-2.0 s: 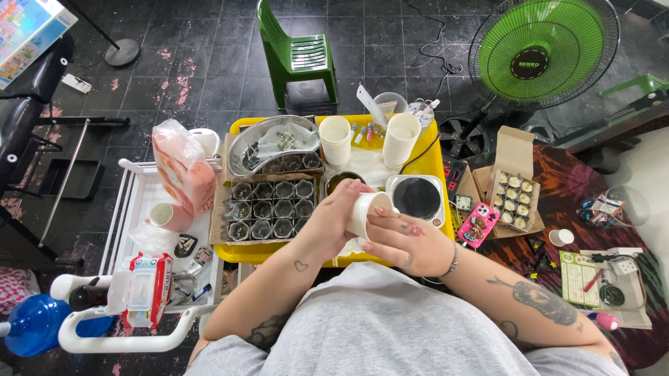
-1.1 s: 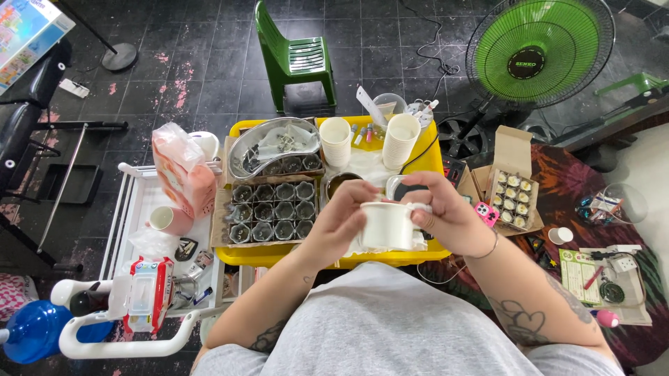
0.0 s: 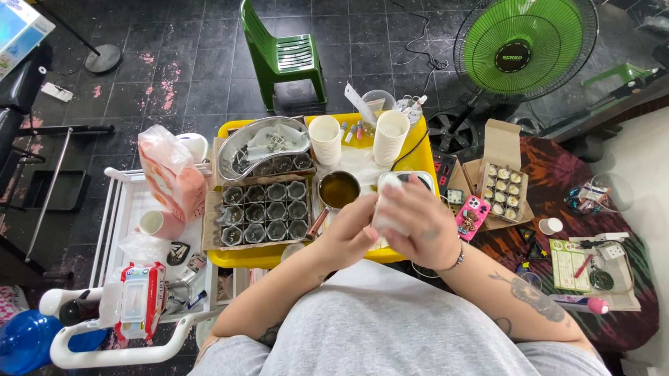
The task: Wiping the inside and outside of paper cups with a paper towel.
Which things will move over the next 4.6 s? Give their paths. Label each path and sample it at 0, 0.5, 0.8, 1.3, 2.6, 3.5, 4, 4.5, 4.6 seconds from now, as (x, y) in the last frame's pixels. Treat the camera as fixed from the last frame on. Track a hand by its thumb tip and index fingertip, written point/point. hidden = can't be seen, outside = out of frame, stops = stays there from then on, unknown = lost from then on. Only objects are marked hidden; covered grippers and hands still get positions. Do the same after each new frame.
white paper cup: (387, 209) (388, 218) (376, 221) (396, 220) (398, 224) (321, 124) (327, 133) (324, 128) (324, 128)
crumpled white paper towel: (391, 183) (391, 197) (381, 198) (375, 189) (403, 205) (463, 209) (463, 217) (458, 229) (459, 231)
left hand: (377, 242)/(395, 203) (393, 254)/(378, 240) (353, 223)/(395, 215) (396, 259)/(385, 244) (397, 255)/(396, 240) (325, 142)/(325, 139) (349, 140)/(336, 134) (391, 148)/(401, 110) (391, 150)/(399, 113)
right hand: (383, 223)/(388, 190) (390, 217)/(372, 195) (375, 242)/(377, 210) (391, 233)/(380, 195) (432, 224)/(386, 197) (477, 208)/(460, 199) (478, 217)/(461, 209) (473, 226)/(457, 220) (473, 228)/(457, 222)

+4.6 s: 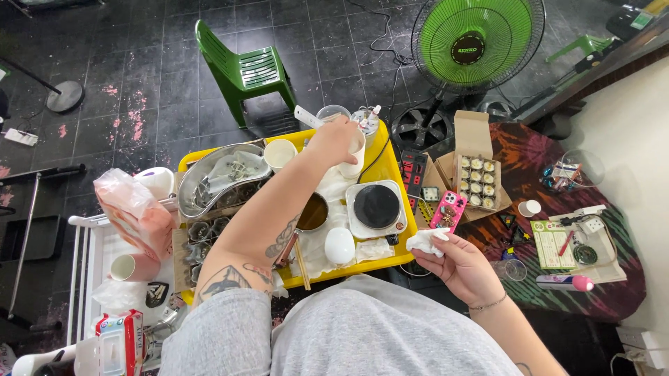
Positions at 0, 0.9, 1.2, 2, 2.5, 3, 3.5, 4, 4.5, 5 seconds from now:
left hand: (353, 165)/(355, 127) (354, 161)/(351, 123) (350, 162)/(350, 128) (346, 159)/(348, 126) (356, 155)/(340, 134) (355, 151)/(338, 135) (353, 150)/(338, 138) (355, 148)/(337, 137) (357, 139)/(338, 131) (321, 139)/(318, 123)
right hand: (439, 237)/(424, 233) (436, 237)/(421, 234) (433, 238)/(417, 234) (426, 236)/(413, 233) (344, 172)/(366, 127) (338, 159)/(357, 127) (338, 161)/(356, 128) (338, 162)/(357, 128) (339, 158)/(356, 126) (346, 142)/(366, 118)

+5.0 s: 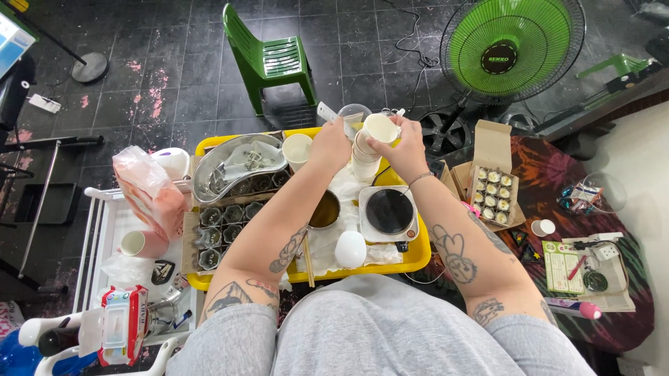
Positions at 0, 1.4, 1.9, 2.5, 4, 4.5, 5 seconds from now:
white paper cup: (378, 140) (363, 207) (351, 207) (342, 161) (334, 185) (345, 190) (352, 198)
white paper cup: (380, 128) (386, 208) (375, 203) (445, 184) (366, 143) stops
crumpled white paper towel: hidden (397, 209) hidden hidden (395, 224) hidden hidden
left hand: (343, 137)/(341, 120) (358, 198)/(369, 186) (348, 206)/(349, 185) (335, 164)/(317, 125) (320, 193)/(337, 171) (350, 207)/(366, 216) (355, 208)/(371, 227)
right hand: (369, 142)/(392, 120) (366, 232)/(390, 186) (370, 227)/(377, 222) (470, 202)/(461, 207) (384, 259)/(381, 204) (337, 262)/(366, 212) (339, 250)/(355, 224)

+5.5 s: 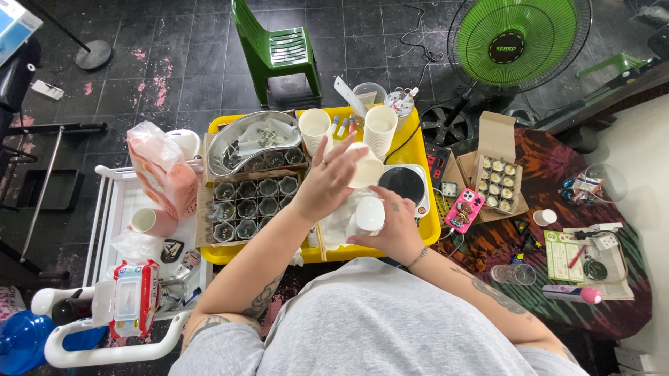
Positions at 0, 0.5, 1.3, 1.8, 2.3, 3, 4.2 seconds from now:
white paper cup: (363, 168) (360, 194) (337, 202) (310, 198) (294, 202) (288, 209) (340, 213)
left hand: (360, 186)/(354, 165) (364, 220)/(327, 156) (331, 205)/(333, 190) (319, 219)/(317, 172) (298, 226)/(301, 178) (295, 241)/(285, 194) (327, 203)/(352, 188)
right hand: (350, 241)/(369, 190) (417, 205)/(420, 196) (339, 262)/(319, 220) (310, 241)/(310, 196) (289, 238)/(278, 212) (281, 273)/(287, 217) (341, 263)/(336, 212)

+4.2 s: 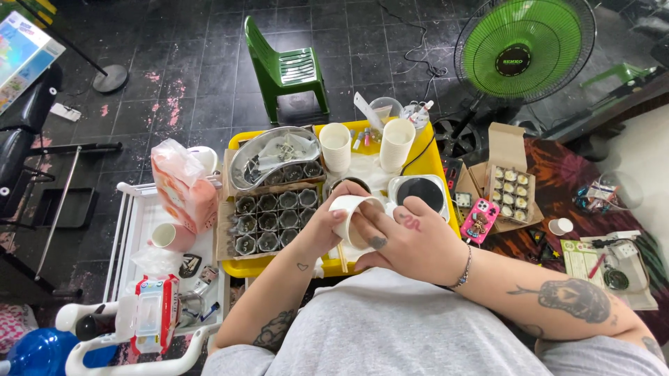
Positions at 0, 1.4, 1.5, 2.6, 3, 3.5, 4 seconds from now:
white paper cup: (355, 219) (355, 205) (356, 210) (351, 208) (348, 217) (358, 199) (356, 188)
left hand: (343, 209)/(366, 195) (359, 208)/(349, 182) (367, 221)/(348, 186) (332, 191)/(347, 188) (331, 188)/(355, 198) (326, 182)/(348, 175) (366, 205)/(349, 171)
right hand: (358, 267)/(353, 217) (379, 229)/(360, 215) (379, 233)/(362, 205) (358, 251)/(353, 233) (367, 235)/(339, 232) (361, 225)/(352, 212) (366, 211)/(360, 193)

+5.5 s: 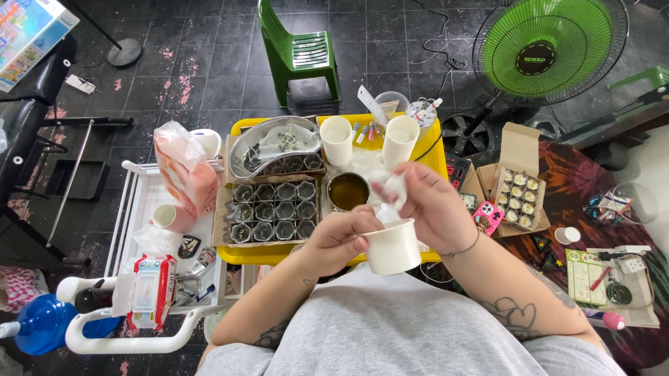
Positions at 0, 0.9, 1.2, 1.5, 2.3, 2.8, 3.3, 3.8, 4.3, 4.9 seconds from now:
white paper cup: (392, 247) (387, 202) (381, 218) (389, 213) (393, 212) (380, 212) (361, 168) (334, 132) stops
crumpled white paper towel: (395, 190) (383, 170) (381, 187) (392, 242) (377, 176) (387, 188) (386, 213) (455, 245) (416, 248) (432, 254)
left hand: (366, 247)/(373, 247) (368, 221)/(381, 208) (380, 226)/(383, 212) (385, 243)/(382, 233) (383, 239)/(381, 237) (379, 225)/(387, 217) (367, 196)/(360, 189) (343, 148)/(339, 143) (329, 159)/(325, 145) (218, 176)/(215, 172)
right hand: (407, 183)/(394, 182) (385, 227)/(384, 177) (371, 251)/(377, 202) (379, 262)/(369, 193) (383, 252)/(386, 183) (380, 230)/(380, 199) (397, 240)/(385, 197) (471, 245)/(458, 238) (420, 267)/(415, 260) (456, 251)/(460, 250)

